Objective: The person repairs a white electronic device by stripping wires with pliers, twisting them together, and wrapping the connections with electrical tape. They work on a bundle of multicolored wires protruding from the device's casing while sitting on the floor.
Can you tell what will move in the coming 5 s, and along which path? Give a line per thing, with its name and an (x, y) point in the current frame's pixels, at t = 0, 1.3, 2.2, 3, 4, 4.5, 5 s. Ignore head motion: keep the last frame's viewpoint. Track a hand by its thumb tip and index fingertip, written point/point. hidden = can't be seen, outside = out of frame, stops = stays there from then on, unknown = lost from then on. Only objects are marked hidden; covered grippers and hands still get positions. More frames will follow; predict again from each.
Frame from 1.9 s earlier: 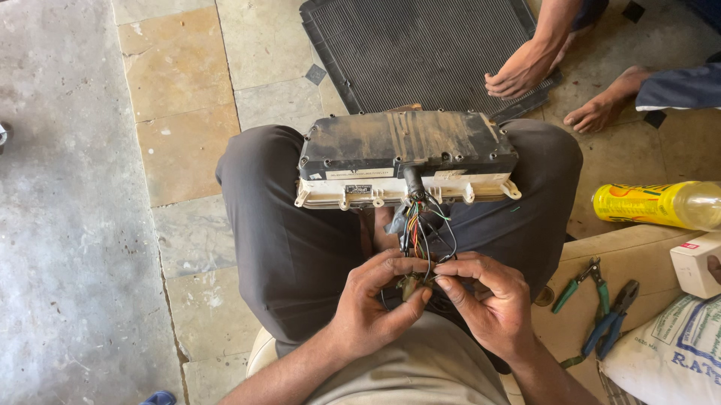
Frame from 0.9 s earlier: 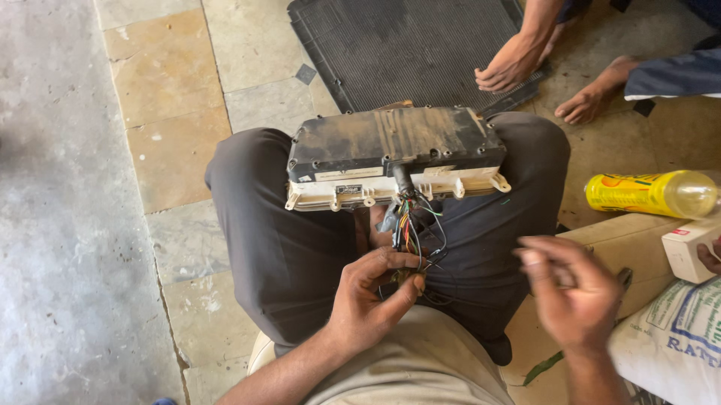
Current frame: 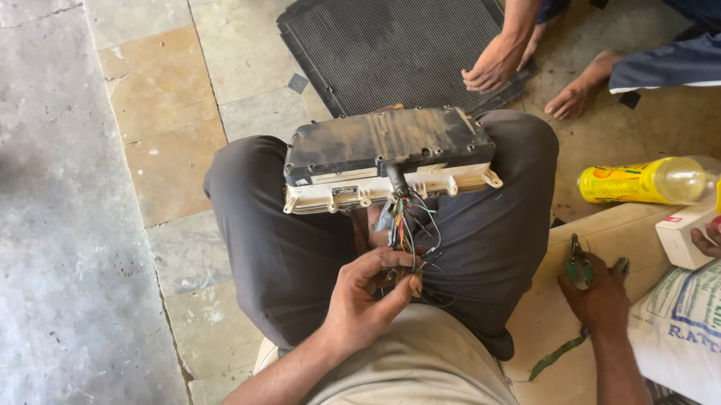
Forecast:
green-handled wire stripper: (578, 266) (449, 296) (483, 282) (460, 270) (458, 270) (456, 273) (450, 276)
multicolored wire bundle with connector: (406, 233) (400, 235) (393, 228) (399, 219) (405, 215) stops
left hand: (415, 283)/(416, 267) (417, 296)/(410, 259) (413, 303)/(396, 262) (412, 274)/(421, 251) (424, 260)/(430, 234) (421, 261)/(426, 237) (434, 269)/(418, 247)
right hand: (559, 276)/(588, 254) (486, 325)/(450, 268) (496, 302)/(475, 248) (456, 275)/(462, 235) (452, 279)/(454, 232) (450, 284)/(447, 240) (458, 315)/(430, 262)

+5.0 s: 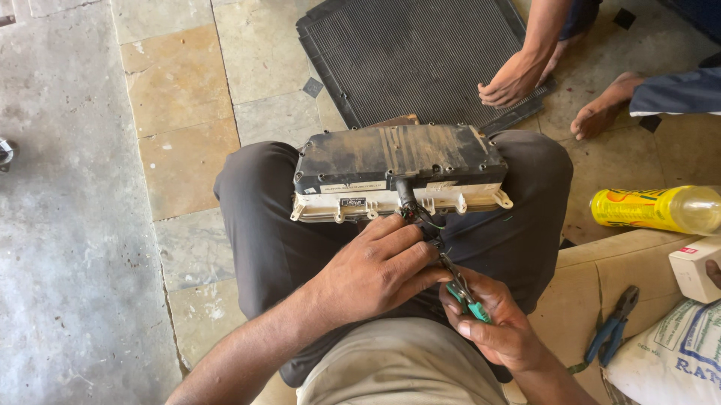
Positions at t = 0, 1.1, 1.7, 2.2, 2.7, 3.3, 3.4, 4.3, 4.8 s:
green-handled wire stripper: (462, 291) (598, 287) (579, 296) stops
multicolored wire bundle with connector: (419, 225) (413, 234) (407, 238) (412, 240) stops
left hand: (446, 283)/(430, 260) (406, 277)/(422, 259) (402, 273)/(379, 237) (412, 274)/(397, 232) (419, 284)/(423, 266) (433, 284)/(439, 265) (434, 284)/(440, 265) (418, 290)/(409, 260) (417, 286)/(414, 246)
right hand: (465, 330)/(439, 274) (577, 281)/(618, 286) (424, 270)/(430, 247) (429, 283)/(436, 275) (434, 289)/(439, 289) (452, 274)/(455, 265) (452, 273)/(456, 264) (437, 282)/(430, 278) (441, 276)/(431, 272)

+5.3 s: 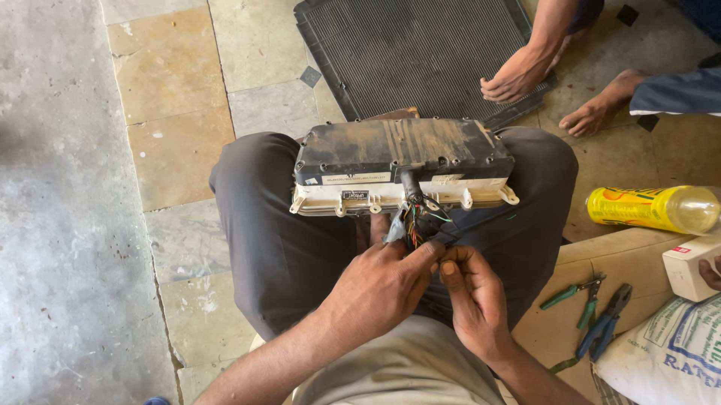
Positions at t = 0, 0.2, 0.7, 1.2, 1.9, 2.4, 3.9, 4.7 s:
right hand: (445, 269)/(436, 265) (445, 265)/(438, 266) (458, 264)/(473, 249) (436, 273)/(438, 258) (441, 270)/(446, 260) (441, 264)/(448, 261) (443, 269)/(451, 265) (630, 309)/(635, 312)

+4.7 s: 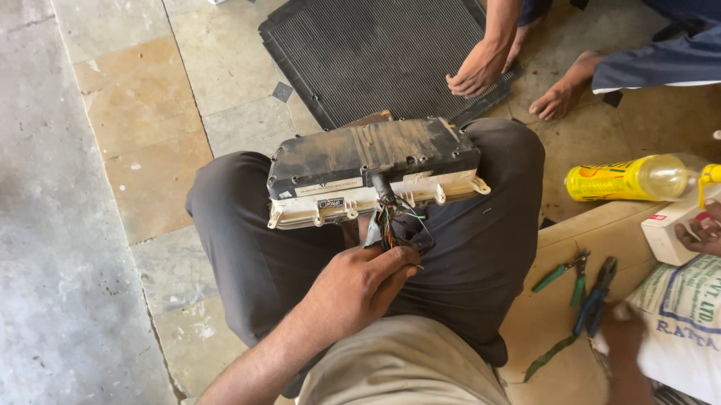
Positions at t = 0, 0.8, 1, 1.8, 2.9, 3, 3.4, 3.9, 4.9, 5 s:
blue-handled pliers: (595, 297) (600, 289) (506, 307) (475, 280) (589, 258) (632, 254) (589, 288) (568, 319) stops
multicolored wire bundle with connector: (392, 227) (389, 233) (389, 232) (384, 227) (385, 235) stops
left hand: (412, 278)/(414, 263) (411, 282)/(411, 268) (414, 281)/(413, 266) (414, 278)/(415, 261) (408, 289)/(405, 262) (409, 286)/(395, 263) (404, 288)/(384, 276) (393, 280)/(384, 270) (380, 270)/(379, 256) (379, 270)/(380, 255)
right hand: (614, 289)/(620, 292) (581, 314)/(594, 279) (518, 315)/(528, 291) (495, 296)/(490, 268) (577, 280)/(569, 272) (600, 270)/(599, 270) (578, 286)/(598, 293) (413, 285)/(409, 267) (401, 276)/(400, 268) (398, 274)/(395, 265)

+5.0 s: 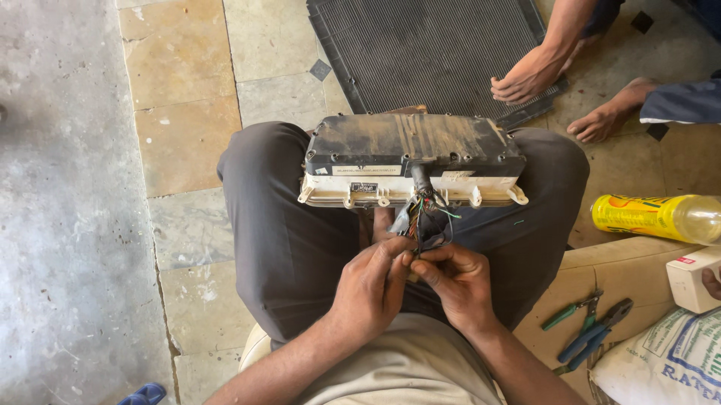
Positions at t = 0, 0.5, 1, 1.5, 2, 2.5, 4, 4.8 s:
black electrical tape roll: hidden hidden hidden hidden (427, 110) (405, 110) (435, 63) (440, 52)
strip of black electrical tape: hidden hidden hidden hidden hidden hidden (375, 58) (413, 47)
left hand: (406, 260)/(408, 245) (411, 270)/(420, 254) (408, 290)/(400, 253) (314, 213)/(305, 210) (411, 132)/(398, 63) (388, 101)/(391, 86) (306, 23)/(318, 15) (406, 40)/(404, 55)
right hand: (420, 267)/(418, 258) (424, 272)/(424, 263) (519, 322)/(535, 306) (543, 292)/(549, 278) (435, 143)/(436, 120) (414, 139)/(405, 120) (411, 74)/(407, 60) (413, 55)/outside

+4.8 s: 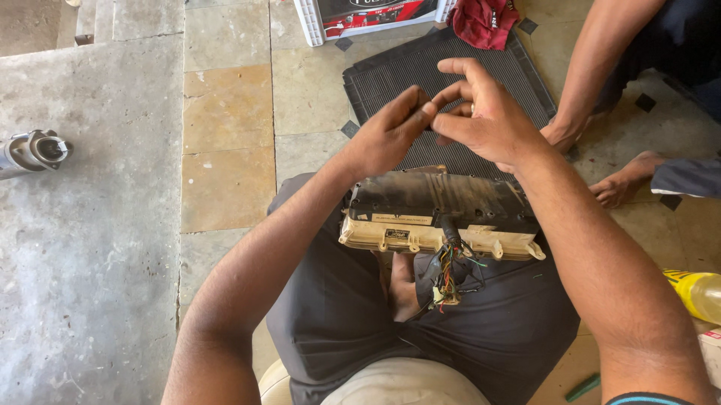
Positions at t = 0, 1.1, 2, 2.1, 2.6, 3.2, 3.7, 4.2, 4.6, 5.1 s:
black electrical tape roll: (458, 119) hidden outside stops
strip of black electrical tape: (436, 114) hidden (424, 316) (442, 326) (459, 314) (477, 302) (464, 307) (446, 296) stops
multicolored wire bundle with connector: (448, 273) (448, 273) (448, 273) (448, 273) (448, 273) (437, 275) stops
left hand: (431, 108)/(428, 119) (347, 17)/(339, 28) (432, 325)/(428, 315) (435, 334)/(436, 321) (415, 337)/(406, 303) (428, 300)/(436, 282) (412, 299)/(401, 280) (419, 307)/(426, 289) (419, 308)/(430, 300) (424, 312)/(435, 290)
right hand: (436, 120)/(441, 66) (540, 46)/(534, 54) (454, 366)/(488, 354) (425, 356)/(458, 343) (501, 333)/(502, 323) (483, 308)/(480, 300) (465, 310)/(465, 300) (450, 313)/(465, 276) (448, 311)/(461, 271) (446, 311)/(459, 270)

